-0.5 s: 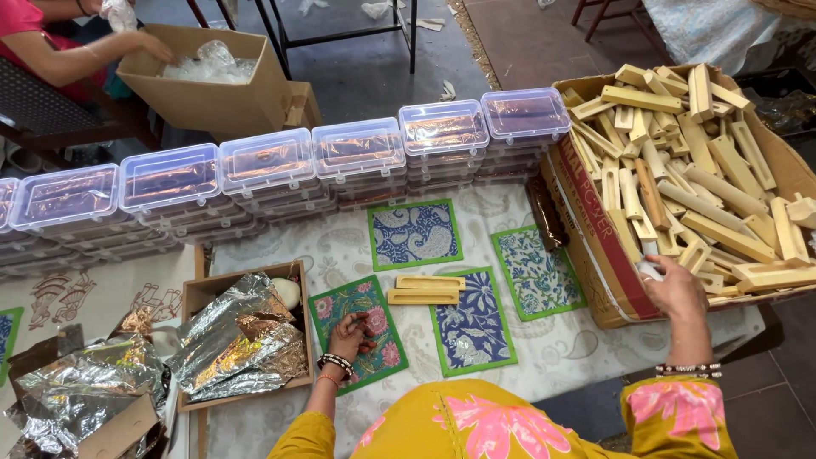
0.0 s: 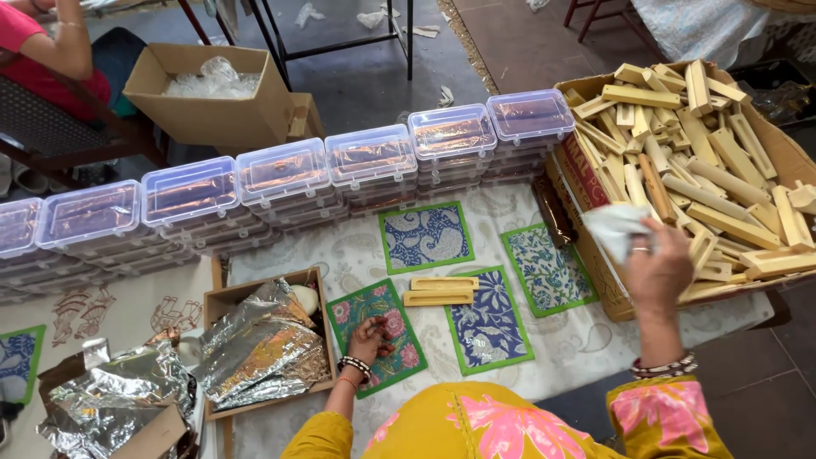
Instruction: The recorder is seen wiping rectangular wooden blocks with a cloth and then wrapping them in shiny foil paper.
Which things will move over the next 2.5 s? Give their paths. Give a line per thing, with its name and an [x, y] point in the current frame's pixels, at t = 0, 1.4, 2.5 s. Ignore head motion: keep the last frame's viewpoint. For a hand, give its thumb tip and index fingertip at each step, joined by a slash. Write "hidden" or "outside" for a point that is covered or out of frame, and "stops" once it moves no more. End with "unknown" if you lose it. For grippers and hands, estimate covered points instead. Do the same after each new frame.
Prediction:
white cloth: [615, 229] [461, 320] [416, 299]
left hand: [382, 329]/[388, 320] [412, 299]/[407, 263] [418, 324]/[409, 311]
right hand: [643, 239]/[645, 226] [481, 327]/[477, 305] [439, 318]/[431, 296]

